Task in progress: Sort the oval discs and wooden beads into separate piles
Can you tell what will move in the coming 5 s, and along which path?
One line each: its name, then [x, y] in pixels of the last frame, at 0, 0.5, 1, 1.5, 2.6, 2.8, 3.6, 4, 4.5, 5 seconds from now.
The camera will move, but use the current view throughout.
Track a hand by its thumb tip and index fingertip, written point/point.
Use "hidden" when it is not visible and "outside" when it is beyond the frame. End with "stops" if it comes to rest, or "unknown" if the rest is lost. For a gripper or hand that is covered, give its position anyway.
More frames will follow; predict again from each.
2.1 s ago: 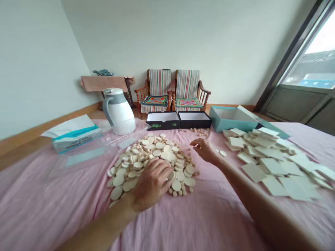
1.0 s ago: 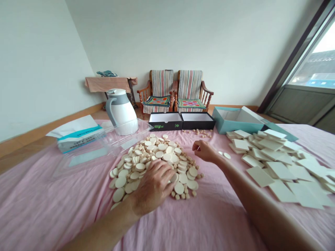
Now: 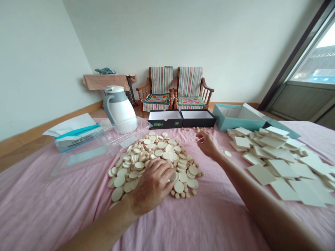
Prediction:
small wooden bead: hidden hidden [186, 149] [194, 144] hidden hidden hidden hidden hidden hidden
right hand: [200, 142]/[196, 139] [190, 157]/[186, 157] [189, 149]/[187, 149] [195, 143]/[195, 143] [193, 144]/[187, 142] [195, 142]/[190, 136] [202, 159]/[200, 158] [200, 157]/[195, 156] [200, 162]/[197, 161] [200, 163]/[198, 162]

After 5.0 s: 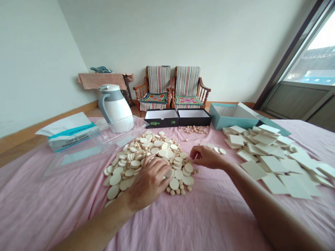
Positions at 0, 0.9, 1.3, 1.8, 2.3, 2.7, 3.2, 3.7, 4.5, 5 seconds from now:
oval wooden disc: [188, 167] [188, 167] [188, 167] [188, 167] [188, 167] [189, 166] [195, 165] [212, 154] stops
small wooden bead: [197, 171] [197, 171] [197, 171] [197, 163] [195, 144] hidden hidden hidden hidden hidden
right hand: [196, 161]/[193, 159] [184, 144]/[178, 142] [193, 152]/[191, 155] [202, 165]/[199, 164] [196, 146]/[194, 143] [191, 170]/[188, 164] [201, 166]/[196, 159] [214, 156]/[209, 151] [199, 143]/[197, 143] [186, 155]/[184, 155]

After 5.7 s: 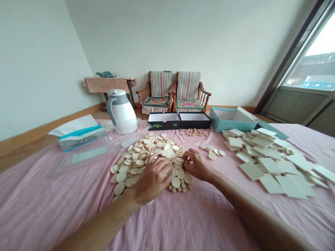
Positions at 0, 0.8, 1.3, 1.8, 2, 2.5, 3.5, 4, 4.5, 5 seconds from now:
small wooden bead: hidden hidden hidden [192, 157] [193, 154] [191, 133] hidden hidden hidden hidden
small wooden bead: hidden hidden hidden hidden hidden hidden [181, 146] [189, 141] hidden hidden
right hand: [187, 163]/[183, 161] [192, 161]/[185, 157] [192, 157]/[189, 153] [194, 158]/[191, 158] [196, 156]/[194, 155] [194, 136]/[190, 136] [183, 147]/[180, 146] [189, 141]/[188, 138] [177, 141]/[173, 140] [177, 143]/[174, 142]

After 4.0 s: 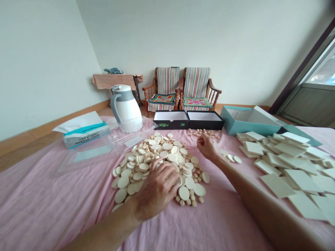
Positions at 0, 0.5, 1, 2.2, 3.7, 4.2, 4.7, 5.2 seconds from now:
small wooden bead: hidden hidden hidden hidden hidden [189, 152] [204, 138] hidden
right hand: [199, 143]/[197, 141] [185, 143]/[180, 141] [185, 145]/[181, 144] [188, 144]/[186, 143] [208, 141]/[202, 138] [194, 152]/[191, 153] [209, 142]/[202, 140] [192, 154]/[188, 153]

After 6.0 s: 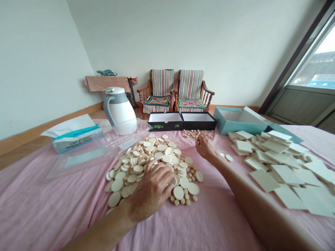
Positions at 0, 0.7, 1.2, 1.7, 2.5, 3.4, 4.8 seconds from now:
oval wooden disc: hidden hidden hidden hidden [190, 161] [190, 161] [217, 151]
small wooden bead: hidden [184, 154] [192, 142] hidden hidden hidden hidden
small wooden bead: hidden hidden hidden [182, 155] [191, 146] hidden hidden
right hand: [198, 143]/[196, 141] [186, 154]/[185, 155] [194, 144]/[191, 143] [185, 154]/[184, 155] [193, 148]/[191, 147] [197, 146]/[195, 144] [222, 155]/[215, 152]

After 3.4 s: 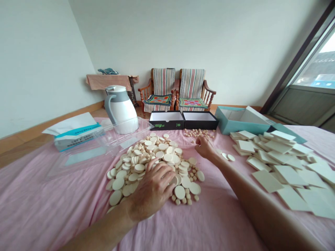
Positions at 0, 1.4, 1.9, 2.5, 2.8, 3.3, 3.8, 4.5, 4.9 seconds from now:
oval wooden disc: [200, 176] [200, 176] [200, 176] [200, 176] [202, 176] [211, 163] hidden hidden hidden
oval wooden disc: [192, 161] [219, 150] hidden hidden hidden hidden hidden hidden hidden
oval wooden disc: hidden [192, 162] [193, 162] [216, 151] hidden hidden hidden hidden hidden
small wooden bead: hidden hidden hidden hidden hidden hidden [195, 168] [193, 158] [196, 154]
right hand: [199, 146]/[196, 143] [224, 155]/[217, 152] [201, 163]/[190, 157] [219, 151]/[215, 149] [204, 175]/[203, 169] [212, 160]/[210, 164] [198, 170]/[197, 169] [199, 160]/[194, 159] [199, 157]/[198, 158]

